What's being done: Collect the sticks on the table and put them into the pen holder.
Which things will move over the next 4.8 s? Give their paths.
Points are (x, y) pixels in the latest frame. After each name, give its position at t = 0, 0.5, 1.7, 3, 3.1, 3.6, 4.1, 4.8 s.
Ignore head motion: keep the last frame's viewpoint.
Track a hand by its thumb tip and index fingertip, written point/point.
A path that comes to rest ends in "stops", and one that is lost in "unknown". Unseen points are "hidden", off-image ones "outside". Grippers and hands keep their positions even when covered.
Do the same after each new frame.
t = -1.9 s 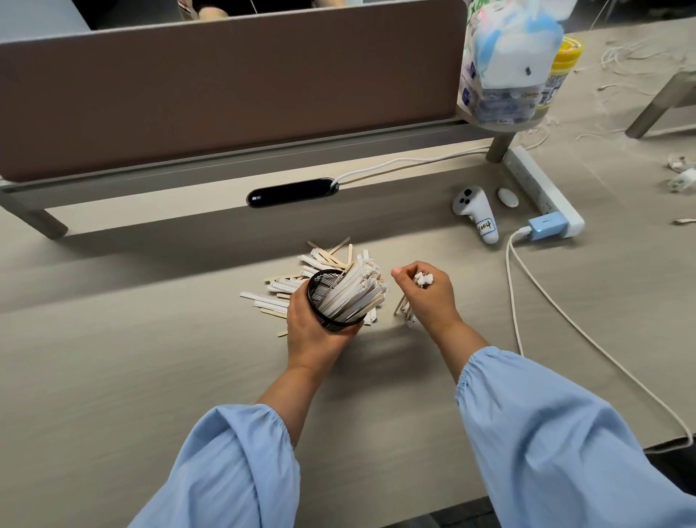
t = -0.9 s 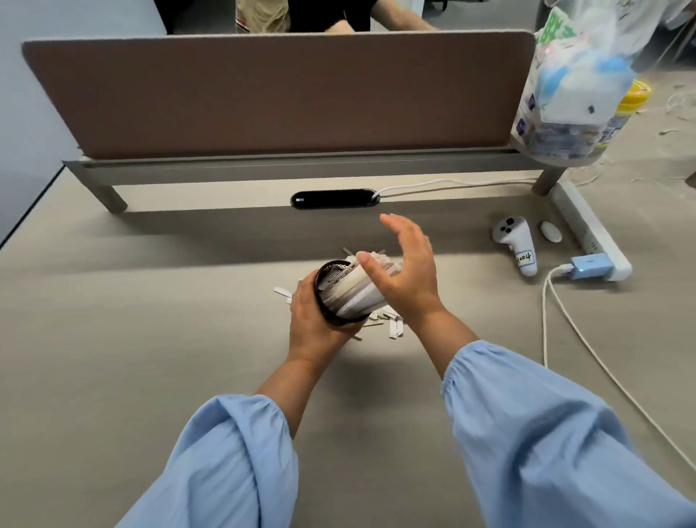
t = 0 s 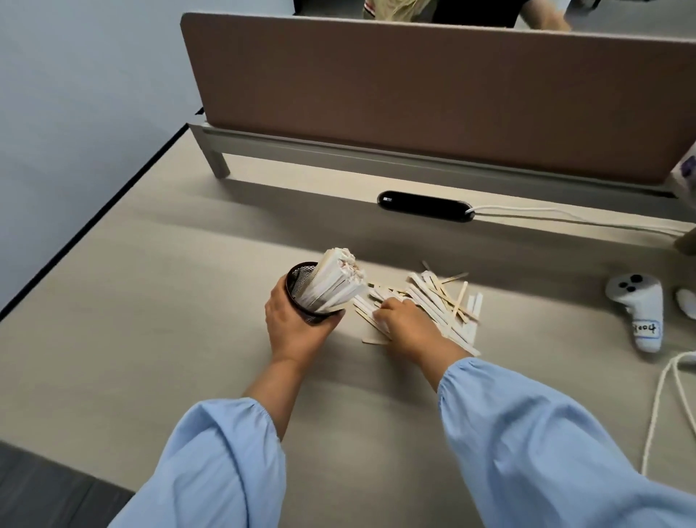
black mesh pen holder: (312, 293) (314, 287) (358, 264) (343, 259) (343, 261) (345, 261) (350, 267) (370, 277)
large bundle of wrapped and wooden sticks: (426, 306) (418, 309) (428, 310) (414, 314) (417, 318) (465, 265) (446, 295) (471, 221)
left hand: (347, 308)/(295, 277) (344, 306)/(302, 271) (383, 287)/(352, 246) (369, 278)/(338, 244) (369, 279)/(338, 245) (371, 283)/(343, 244) (376, 290)/(347, 250) (390, 300)/(369, 255)
right hand: (392, 334)/(379, 322) (384, 330)/(383, 320) (448, 301)/(458, 306) (418, 309)/(416, 303) (419, 309)/(416, 302) (444, 263)/(451, 262) (430, 267)/(455, 251) (466, 187)/(451, 198)

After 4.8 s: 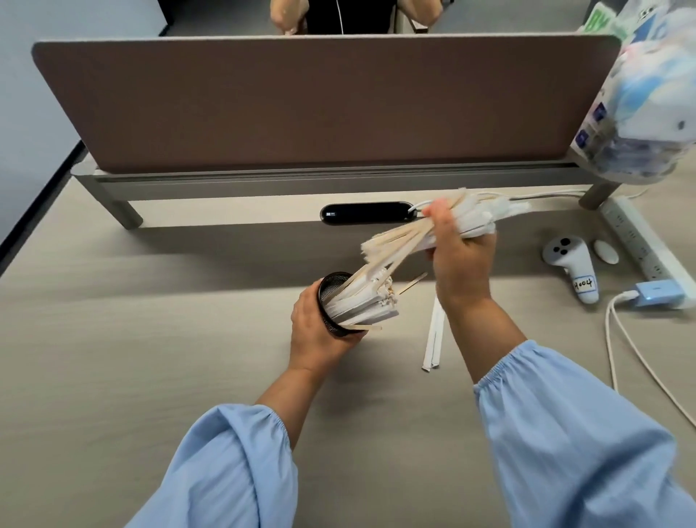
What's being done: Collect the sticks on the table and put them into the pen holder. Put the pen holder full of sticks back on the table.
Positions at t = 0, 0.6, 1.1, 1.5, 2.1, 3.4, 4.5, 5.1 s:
black mesh pen holder: (343, 305) (379, 316) (366, 310) (372, 309) (336, 286) (325, 279) (337, 306) (250, 340)
large bundle of wrapped and wooden sticks: (437, 231) (420, 275) (392, 289) (381, 293) hidden hidden hidden hidden
few wrapped sticks with a wooden stick: (435, 333) (435, 333) (435, 333) (435, 333) (430, 323) (416, 210) hidden hidden
left hand: (371, 325)/(335, 282) (408, 346)/(378, 287) (396, 330)/(365, 283) (398, 331)/(362, 283) (364, 301)/(318, 265) (350, 295)/(313, 257) (369, 325)/(327, 271) (259, 364)/(227, 308)
right hand: (428, 200)/(419, 215) (406, 242)/(421, 264) (400, 256)/(416, 224) (386, 267)/(377, 254) (433, 320)/(441, 314) (404, 218)/(408, 213) (337, 264)/(341, 226) (252, 361)/(246, 285)

